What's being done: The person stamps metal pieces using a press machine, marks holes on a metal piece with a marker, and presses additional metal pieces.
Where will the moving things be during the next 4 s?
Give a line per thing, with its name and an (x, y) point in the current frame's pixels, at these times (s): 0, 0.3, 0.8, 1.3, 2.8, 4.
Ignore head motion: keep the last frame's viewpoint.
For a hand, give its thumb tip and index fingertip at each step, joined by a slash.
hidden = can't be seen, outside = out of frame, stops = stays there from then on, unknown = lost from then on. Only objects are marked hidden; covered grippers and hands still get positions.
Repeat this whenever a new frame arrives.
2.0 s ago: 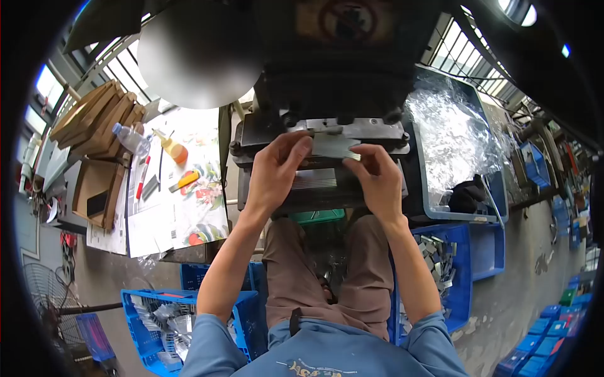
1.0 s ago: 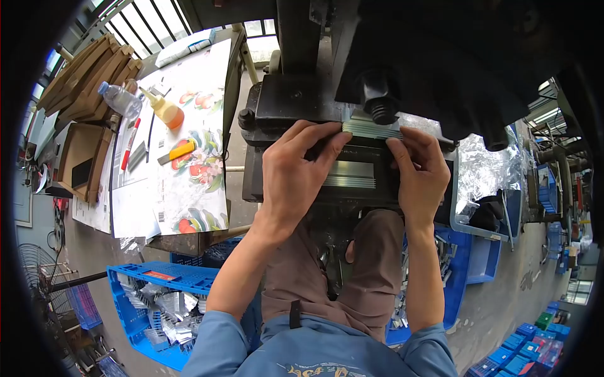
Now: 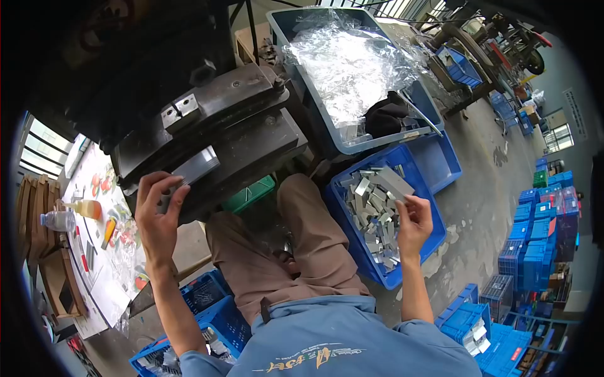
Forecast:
ribbed aluminium piece: (394, 183) (415, 188) (351, 165) (373, 135) hidden hidden
ribbed aluminium piece: (195, 167) (195, 167) (195, 167) (195, 167) (219, 147) (202, 124)
black cloth: (388, 115) (388, 115) (388, 115) (375, 118) (383, 117) (383, 117)
left hand: (182, 191)/(175, 182) (185, 183)/(178, 177) (344, 165)/(343, 172) (372, 129)/(365, 138) (204, 176)/(196, 161) (168, 153)/(160, 151)
right hand: (393, 203)/(402, 197) (414, 209)/(423, 205) (389, 141)/(395, 132) (385, 135)/(380, 125) (236, 162)/(233, 133) (204, 129)/(208, 113)

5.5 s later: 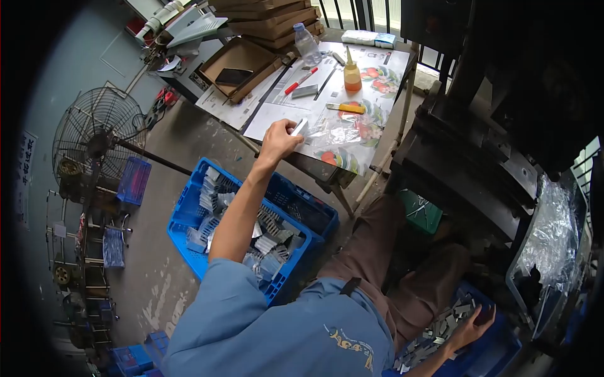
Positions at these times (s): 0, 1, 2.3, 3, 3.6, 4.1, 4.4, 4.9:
ribbed aluminium piece: (299, 128) (475, 208) (493, 159) (490, 160) (490, 162) (496, 243) (475, 343) hidden
ribbed aluminium piece: (301, 131) (466, 207) (465, 183) (465, 183) (466, 185) (465, 184) (478, 184) (494, 161)
left hand: (302, 137)/(291, 129) (482, 228)/(481, 202) (475, 156)/(470, 148) (473, 155)/(470, 147) (460, 191)/(461, 173) (455, 187)/(459, 176) (467, 189)/(473, 177) (484, 162)/(482, 148)
right hand: (479, 308)/(491, 306) (562, 231)/(571, 227) (499, 175)/(507, 169) (496, 176)/(505, 172) (497, 178)/(504, 171) (490, 265)/(501, 262) (471, 340)/(480, 340) (497, 181)/(510, 172)

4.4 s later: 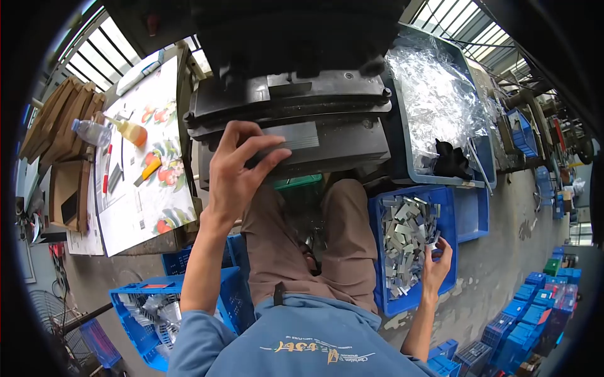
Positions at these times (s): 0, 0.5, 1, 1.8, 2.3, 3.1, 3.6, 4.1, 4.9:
ribbed aluminium piece: (291, 138) (294, 98) (291, 99) (317, 132) hidden hidden hidden hidden hidden
stack of interlocked aluminium pieces: hidden hidden hidden hidden hidden hidden hidden (185, 300) (123, 301)
left hand: (280, 156)/(275, 139) (276, 114)/(263, 101) (259, 116)/(252, 105) (264, 143)/(262, 136) (243, 230)/(242, 222) (185, 290)/(191, 300) (185, 279)/(187, 296) (184, 293)/(189, 298) (103, 271)/(118, 255)
right hand: (427, 246)/(437, 239) (313, 114)/(323, 91) (309, 108)/(320, 95) (333, 141)/(340, 142) (411, 248)/(411, 247) (393, 219)/(394, 213) (388, 233)/(390, 227) (345, 232)/(345, 228) (111, 283)/(98, 240)

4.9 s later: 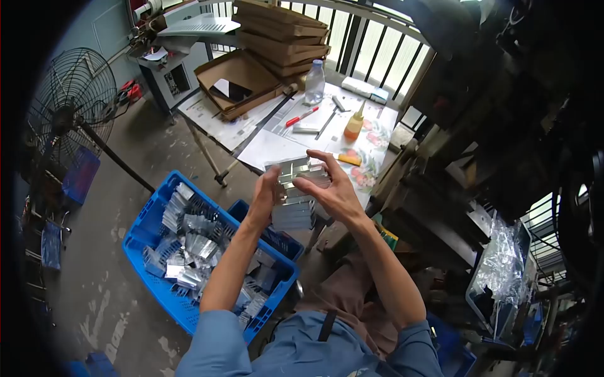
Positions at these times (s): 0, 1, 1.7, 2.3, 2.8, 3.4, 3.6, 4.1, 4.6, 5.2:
stack of interlocked aluminium pieces: (293, 207) (305, 172) (310, 160) (296, 159) stops
small stack of aluminium pieces: (300, 176) (324, 155) (333, 145) (423, 200) (451, 218) stops
ribbed aluminium piece: hidden hidden hidden hidden hidden hidden (471, 211) (466, 232) (469, 223) (459, 210)
left hand: (274, 168)/(288, 177) (314, 128)/(318, 148) (324, 112)/(313, 136) (314, 133)/(292, 148) (444, 222)/(453, 200) (452, 219)/(456, 203) (468, 219)/(464, 203) (463, 241)/(467, 230) (448, 220)/(451, 204) (443, 224)/(451, 206)
right hand: (293, 186)/(307, 153) (330, 180)/(335, 150) (338, 174)/(348, 144) (425, 221)/(442, 196) (458, 240)/(459, 220) (458, 235)/(474, 225) (455, 245)/(471, 234) (450, 257)/(463, 245) (472, 237)/(474, 230) (462, 223)/(467, 219)

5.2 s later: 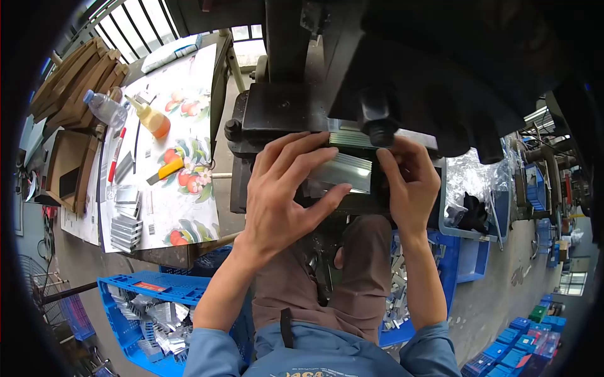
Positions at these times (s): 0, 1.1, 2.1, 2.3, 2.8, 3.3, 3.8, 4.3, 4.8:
ribbed aluminium piece: hidden hidden (377, 210) (389, 215) (373, 152) (364, 139) (359, 136) (363, 142) (377, 157)
left hand: (333, 187)/(329, 150) (337, 187)/(329, 152) (394, 221)/(368, 204) (413, 225)/(392, 207) (331, 167)/(317, 147) (330, 165)/(319, 150) (329, 151)/(319, 141) (329, 154)/(319, 145) (339, 200)/(341, 165)
right hand: (379, 154)/(386, 140) (380, 153)/(389, 149) (421, 275)/(440, 263) (387, 240)/(413, 226) (391, 165)/(395, 149) (380, 156)/(390, 141) (378, 154)/(388, 137) (379, 154)/(389, 142) (394, 177)/(402, 162)

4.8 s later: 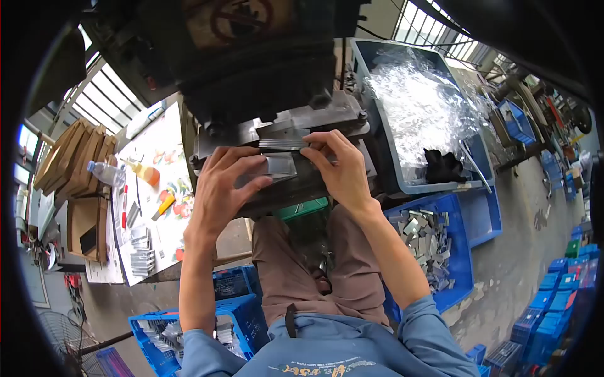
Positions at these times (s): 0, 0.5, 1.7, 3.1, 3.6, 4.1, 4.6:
ribbed aluminium piece: (283, 143) (428, 225) hidden hidden hidden hidden hidden
ribbed aluminium piece: hidden (289, 172) (273, 135) (434, 228) hidden hidden hidden
ribbed aluminium piece: hidden hidden hidden (272, 168) (269, 164) (276, 137) (273, 136)
left hand: (264, 183)/(257, 158) (284, 199)/(277, 167) (249, 153)/(244, 149) (278, 177)/(268, 161) (273, 165)/(258, 165) (256, 156)/(245, 151) (251, 154)/(244, 148)
right hand: (305, 152)/(306, 139) (423, 233)/(434, 222) (294, 141)/(297, 127) (432, 240)/(442, 234) (295, 210)/(301, 191) (295, 141)/(297, 128) (297, 142)/(301, 129)

